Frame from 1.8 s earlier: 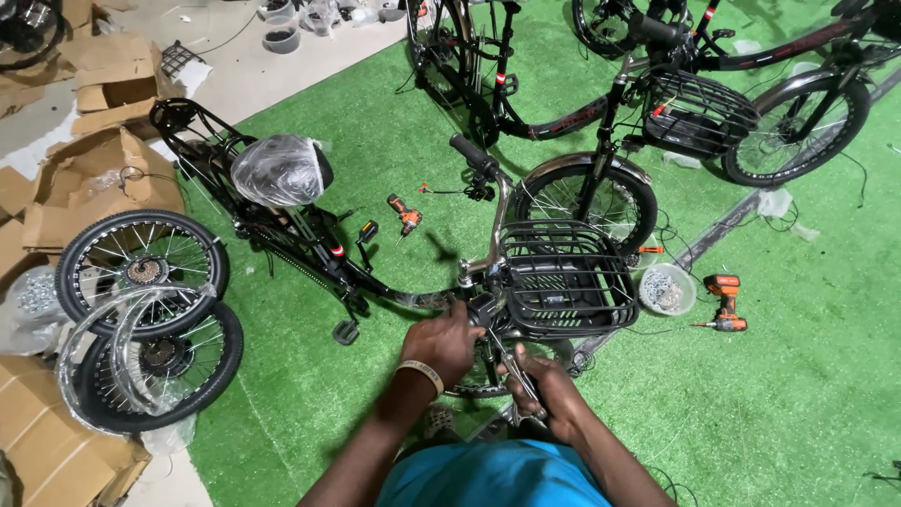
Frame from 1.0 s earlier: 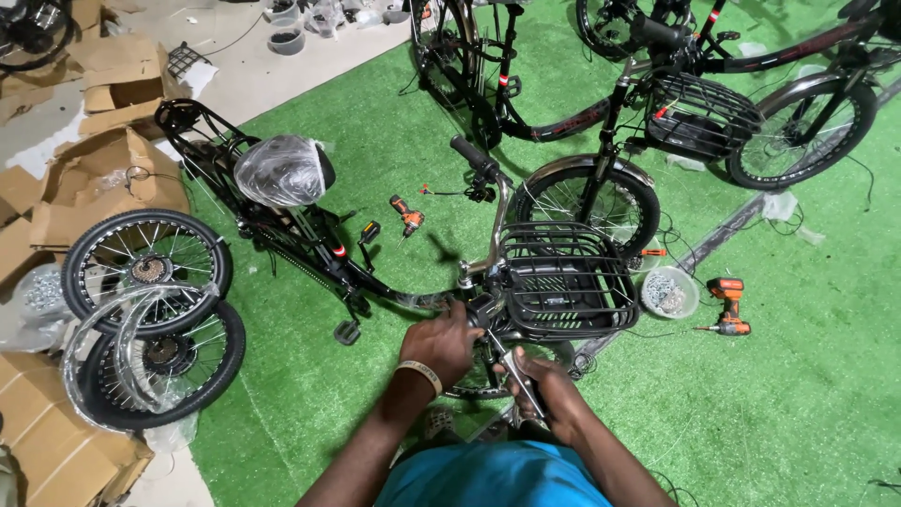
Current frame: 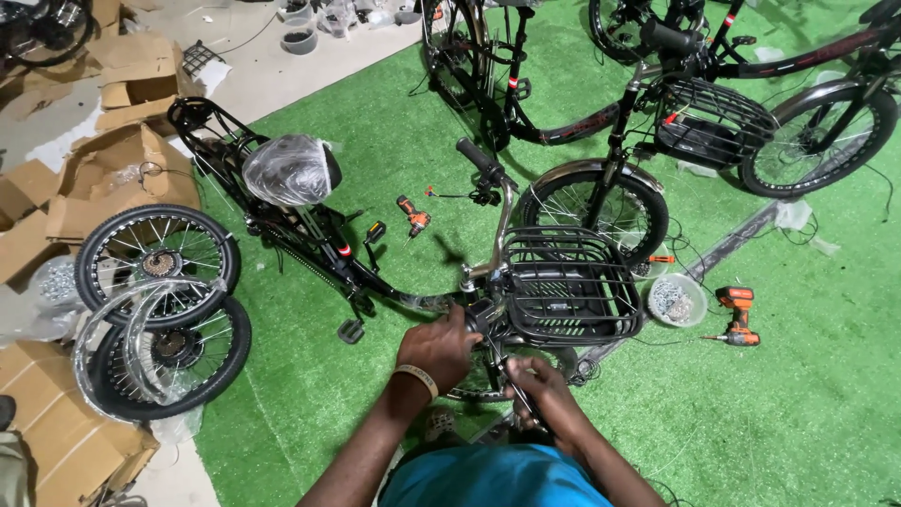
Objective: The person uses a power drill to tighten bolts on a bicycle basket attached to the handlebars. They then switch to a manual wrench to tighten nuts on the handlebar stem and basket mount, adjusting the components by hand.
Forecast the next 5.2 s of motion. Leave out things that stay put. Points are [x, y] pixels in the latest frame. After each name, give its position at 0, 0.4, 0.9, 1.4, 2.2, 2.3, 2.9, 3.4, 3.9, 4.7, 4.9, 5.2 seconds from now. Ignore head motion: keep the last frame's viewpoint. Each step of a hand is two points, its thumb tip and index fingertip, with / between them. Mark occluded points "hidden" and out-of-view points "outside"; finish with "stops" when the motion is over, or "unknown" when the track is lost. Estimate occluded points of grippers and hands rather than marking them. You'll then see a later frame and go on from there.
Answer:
folding hex key multi-tool: [524, 397] [524, 393] [524, 385] [499, 366] [508, 373] [501, 363] [504, 365] [514, 386] [502, 365] [508, 382] [508, 368] [515, 393]
left hand: [475, 330]/[459, 300] [478, 332]/[461, 306] [479, 333]/[461, 303] [477, 337]/[461, 311] [474, 337]/[460, 305] [472, 337]/[459, 304] [475, 338]/[457, 310] [469, 339]/[458, 322] [471, 337]/[458, 324] [476, 337]/[459, 312] stops
right hand: [511, 366]/[510, 372] [512, 361]/[497, 372] [511, 355]/[498, 372] [500, 368]/[497, 358] [504, 365]/[499, 359] [508, 366]/[504, 361] [506, 367]/[500, 363] [500, 364]/[488, 370] [493, 362]/[492, 377] [498, 361]/[498, 368] [500, 364]/[502, 359] [509, 348]/[499, 382]

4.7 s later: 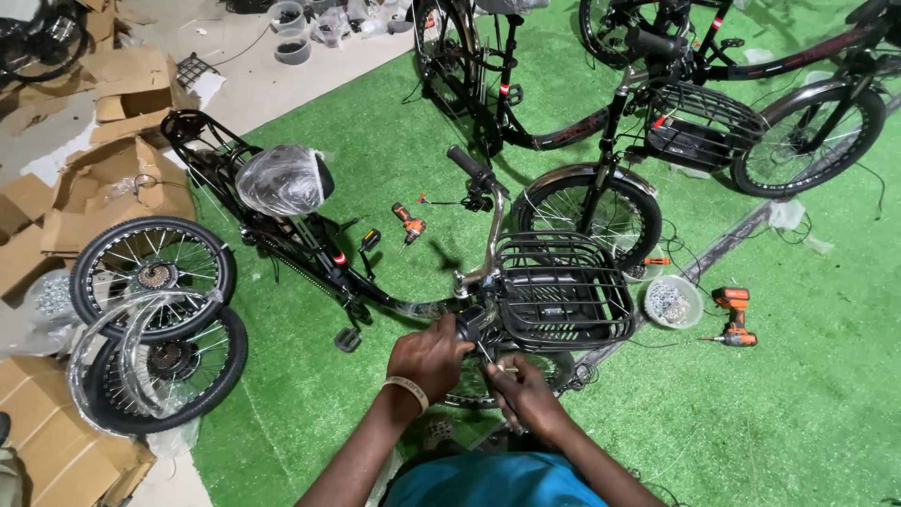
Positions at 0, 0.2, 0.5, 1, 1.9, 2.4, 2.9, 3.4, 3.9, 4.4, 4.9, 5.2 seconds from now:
folding hex key multi-tool: [503, 386] [502, 372] [510, 397] [498, 368] [503, 399] [502, 397] [519, 369] [447, 293] [446, 295] [459, 288] [456, 267] [419, 275]
black bicycle with front basket and plastic-wrapped saddle: [420, 308] [421, 308] [421, 309] [420, 307] [418, 308] [424, 309] [436, 309] [403, 313] [383, 301] [387, 263] [381, 233] [404, 229]
left hand: [470, 341]/[452, 317] [469, 339]/[453, 314] [471, 339]/[454, 311] [475, 340]/[455, 307] [462, 335]/[452, 307] [462, 334]/[450, 310] [423, 402]/[411, 359] outside/[324, 506] [223, 499]/[212, 482] [243, 349]/[241, 340] [285, 151]/[294, 139] [402, 175]/[423, 177]
right hand: [491, 365]/[493, 372] [494, 368]/[496, 363] [503, 352]/[493, 386] [496, 367]/[488, 360] [499, 354]/[487, 373] [496, 351]/[485, 371] [510, 345]/[519, 377] [425, 285]/[447, 283] [435, 275]/[462, 284] [457, 291]/[467, 283] [458, 252]/[471, 254] [449, 262]/[458, 266]

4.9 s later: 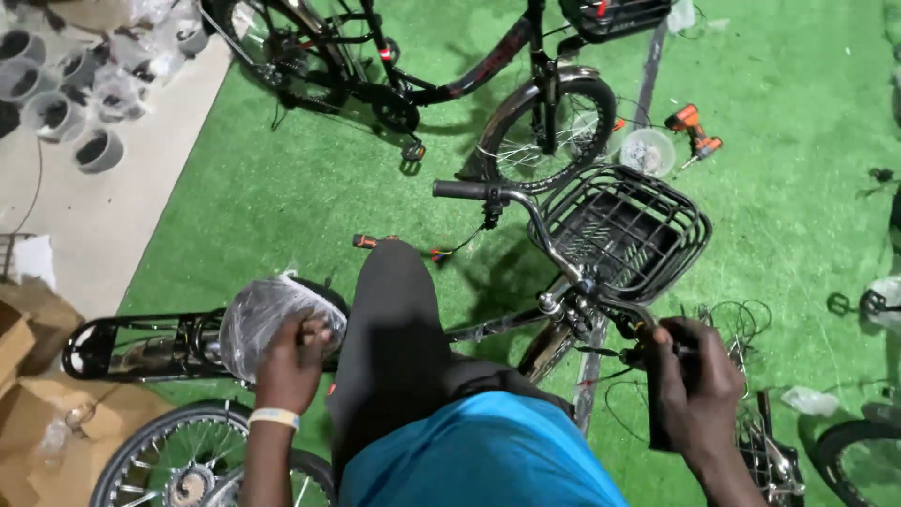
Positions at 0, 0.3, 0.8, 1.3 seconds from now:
folding hex key multi-tool: [673, 359] [674, 408] [558, 287] [511, 225]
black bicycle with front basket and plastic-wrapped saddle: [472, 332] [503, 319] [539, 270] [539, 270]
left hand: [326, 340]/[319, 317] [500, 286]/[507, 265] [541, 295]/[543, 298] [527, 204]/[522, 221]
right hand: [662, 341]/[671, 332] [703, 377]/[691, 364] [595, 278]/[586, 276] [506, 220]/[527, 223]

